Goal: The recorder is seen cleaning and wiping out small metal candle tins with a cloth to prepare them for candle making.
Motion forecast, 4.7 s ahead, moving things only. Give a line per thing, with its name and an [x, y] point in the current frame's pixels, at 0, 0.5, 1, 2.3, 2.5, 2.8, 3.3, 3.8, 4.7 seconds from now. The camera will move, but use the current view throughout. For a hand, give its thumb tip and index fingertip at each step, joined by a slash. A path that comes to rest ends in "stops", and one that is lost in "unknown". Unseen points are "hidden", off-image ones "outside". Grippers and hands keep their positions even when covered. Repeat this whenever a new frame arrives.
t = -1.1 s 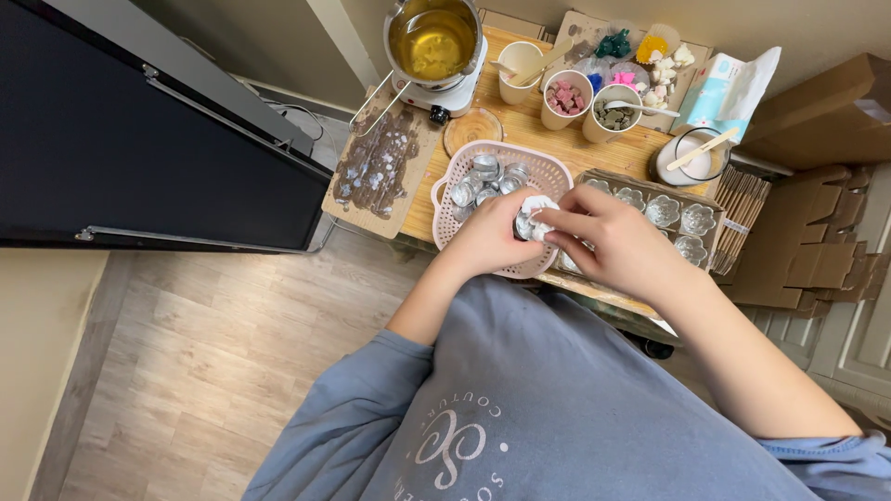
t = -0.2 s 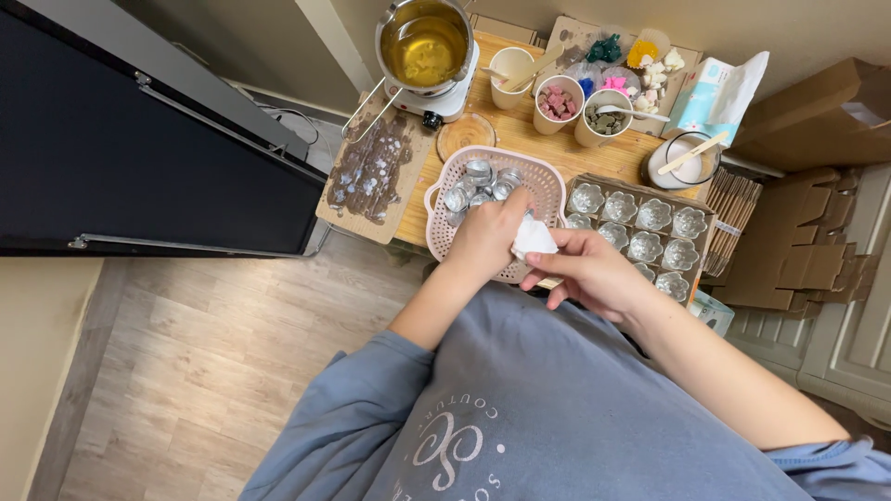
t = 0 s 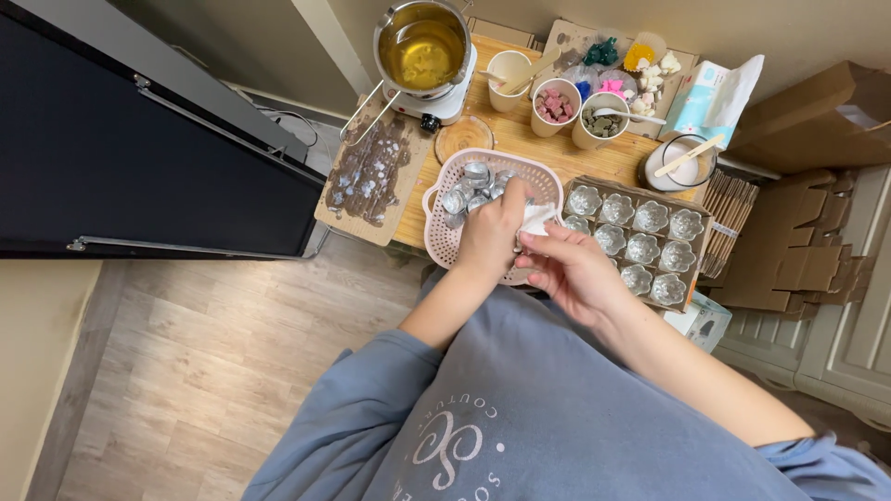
small round metal candle tin: hidden [537, 211] hidden hidden hidden [542, 203] [524, 201] [508, 199] [505, 199]
crumpled white wiping cloth: [537, 220] [543, 230] [542, 232] [544, 232] [548, 225] [555, 224] [553, 239] [559, 231] [563, 207]
left hand: [525, 219]/[526, 195] [535, 257]/[536, 192] [527, 182]/[531, 206] [527, 196]/[535, 198] [535, 205]/[533, 202] [547, 209]/[548, 180] [543, 197]/[546, 206] [500, 184]/[520, 182] [487, 167]/[511, 186]
right hand: [532, 237]/[521, 231] [536, 241]/[542, 223] [549, 238]/[539, 218] [546, 237]/[541, 248] [552, 229]/[533, 224] [555, 224]/[546, 231] [539, 242]/[537, 252] [567, 231]/[551, 235] [568, 212]/[572, 200]

